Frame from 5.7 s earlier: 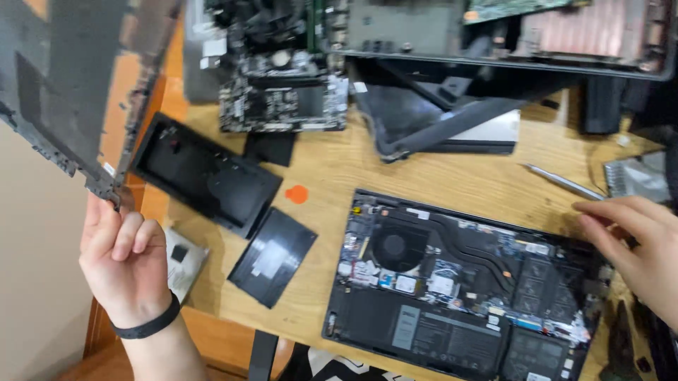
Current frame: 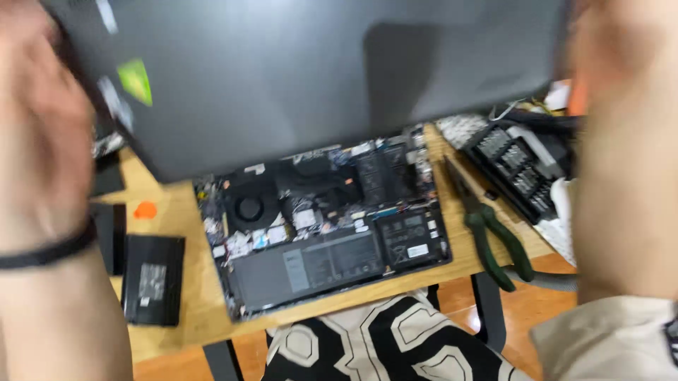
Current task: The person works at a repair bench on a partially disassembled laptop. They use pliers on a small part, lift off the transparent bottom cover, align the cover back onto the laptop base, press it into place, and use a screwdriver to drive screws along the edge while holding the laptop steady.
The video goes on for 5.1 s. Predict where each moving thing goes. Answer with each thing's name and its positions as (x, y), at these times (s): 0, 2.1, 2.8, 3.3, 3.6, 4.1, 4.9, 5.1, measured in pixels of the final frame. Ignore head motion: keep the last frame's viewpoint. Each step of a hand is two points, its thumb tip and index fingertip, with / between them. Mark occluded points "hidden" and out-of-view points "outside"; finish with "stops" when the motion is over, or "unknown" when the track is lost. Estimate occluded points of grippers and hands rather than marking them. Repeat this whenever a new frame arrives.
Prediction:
dark gray laptop bottom cover: (312, 58) (313, 204) (333, 224) (367, 219) (367, 222) stops
left hand: (56, 53)/(54, 4) (202, 243)/(184, 218) (250, 261)/(226, 230) (258, 252)/(230, 221) (246, 223)/(210, 197) (216, 220)/(209, 195) (240, 218)/(217, 189) (243, 219)/(226, 198)
right hand: (510, 23)/(497, 3) (439, 216)/(432, 200) (445, 224)/(438, 206) (443, 219)/(439, 196) (435, 210)/(433, 179) (453, 219)/(453, 181) (443, 284)/(443, 221) (450, 272)/(451, 218)

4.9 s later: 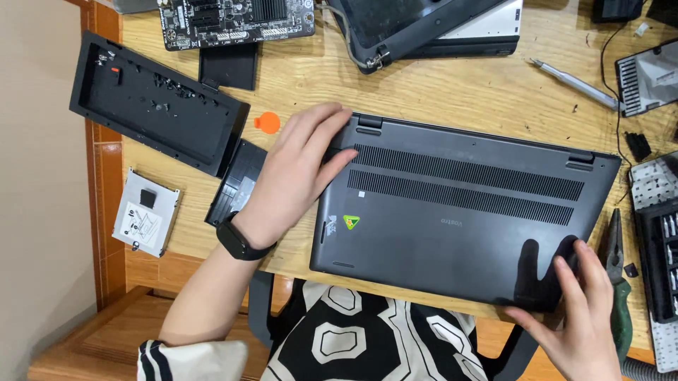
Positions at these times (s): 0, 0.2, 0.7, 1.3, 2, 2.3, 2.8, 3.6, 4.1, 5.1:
dark gray laptop bottom cover: (458, 210) (460, 214) (448, 227) (450, 208) stops
silver precision screwdriver: (577, 84) (577, 84) (577, 84) (662, 29) (435, 71) (385, 87) (390, 96) (376, 99) (361, 94) (349, 96)
left hand: (353, 157)/(344, 109) (355, 158)/(350, 126) (339, 158)/(345, 135) (346, 170)/(341, 126) (361, 181)/(346, 136) (364, 183)/(348, 134) (364, 182)/(348, 134) (363, 180)/(347, 133) (349, 119)/(343, 94) (352, 115)/(354, 89)
right hand: (512, 311)/(561, 257) (532, 307)/(578, 262) (652, 199)/(660, 179) (663, 58)/(659, 59) (432, 80)/(430, 73) (376, 96)/(384, 80) (378, 103)/(389, 93) (359, 111)/(370, 97) (335, 122)/(369, 89) (358, 104)/(376, 88)

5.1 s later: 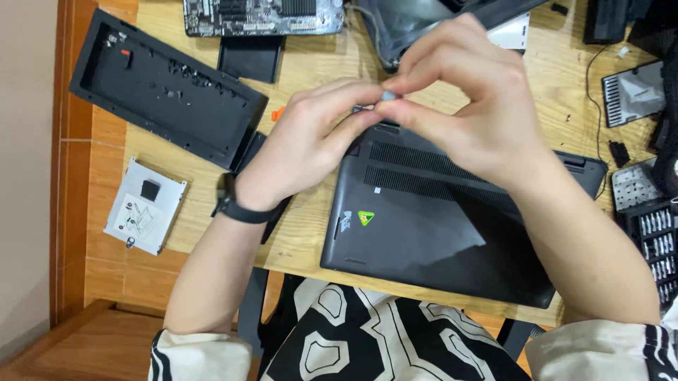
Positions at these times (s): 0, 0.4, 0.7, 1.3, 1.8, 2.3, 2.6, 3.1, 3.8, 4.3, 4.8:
left hand: (380, 118)/(384, 93) (383, 126)/(384, 96) (380, 123)/(379, 103) (376, 126)/(377, 108) (383, 132)/(375, 106) (379, 126)/(365, 107) (386, 129)/(370, 103) (380, 124)/(370, 105) (385, 127)/(368, 100) (383, 122)/(365, 105) (379, 122)/(366, 105)
right hand: (389, 108)/(410, 93) (383, 116)/(400, 96) (384, 119)/(399, 98) (384, 120)/(402, 104) (380, 118)/(401, 100) (378, 118)/(403, 101) (378, 116)/(405, 99) (383, 116)/(407, 99) stops

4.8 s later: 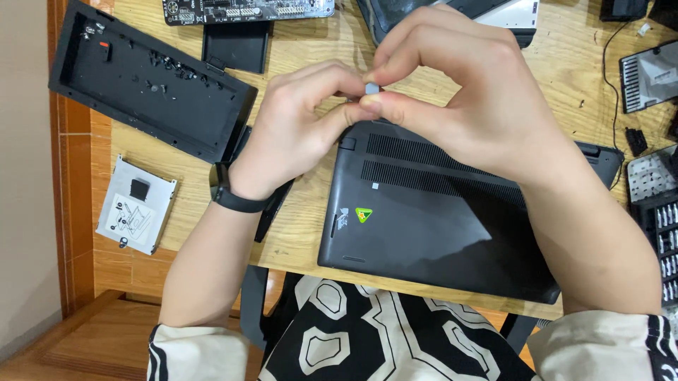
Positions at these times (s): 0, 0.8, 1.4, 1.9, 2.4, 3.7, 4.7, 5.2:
dark gray laptop bottom cover: (457, 206) (457, 206) (470, 207) (470, 210) (469, 209) (451, 213) (435, 278) (427, 276)
silver precision screwdriver: (371, 90) (469, 101) (478, 131) (472, 127) (440, 146) (447, 308) (389, 283) (376, 293)
left hand: (373, 112)/(360, 94) (370, 135)/(371, 108) (379, 142)/(368, 105) (369, 143)/(368, 112) (370, 189)/(361, 147) (412, 297)/(427, 278) (308, 265)/(322, 258) (317, 273)/(322, 264)
right hand: (378, 106)/(398, 88) (477, 103)/(474, 77) (446, 168)/(466, 130) (440, 170)/(465, 131) (417, 178)/(433, 135) (449, 283)/(446, 278) (363, 269)/(344, 255) (384, 275)/(363, 263)

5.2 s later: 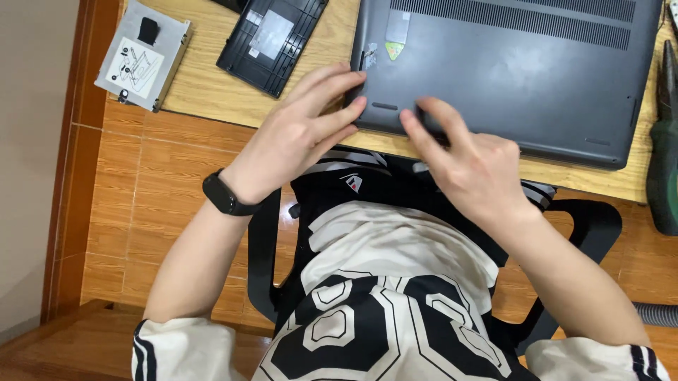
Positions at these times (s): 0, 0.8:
dark gray laptop bottom cover: (500, 58) (517, 63)
silver precision screwdriver: (424, 166) (541, 200)
left hand: (355, 132)/(365, 101) (381, 141)/(412, 116)
right hand: (432, 144)/(410, 112) (518, 167)/(525, 146)

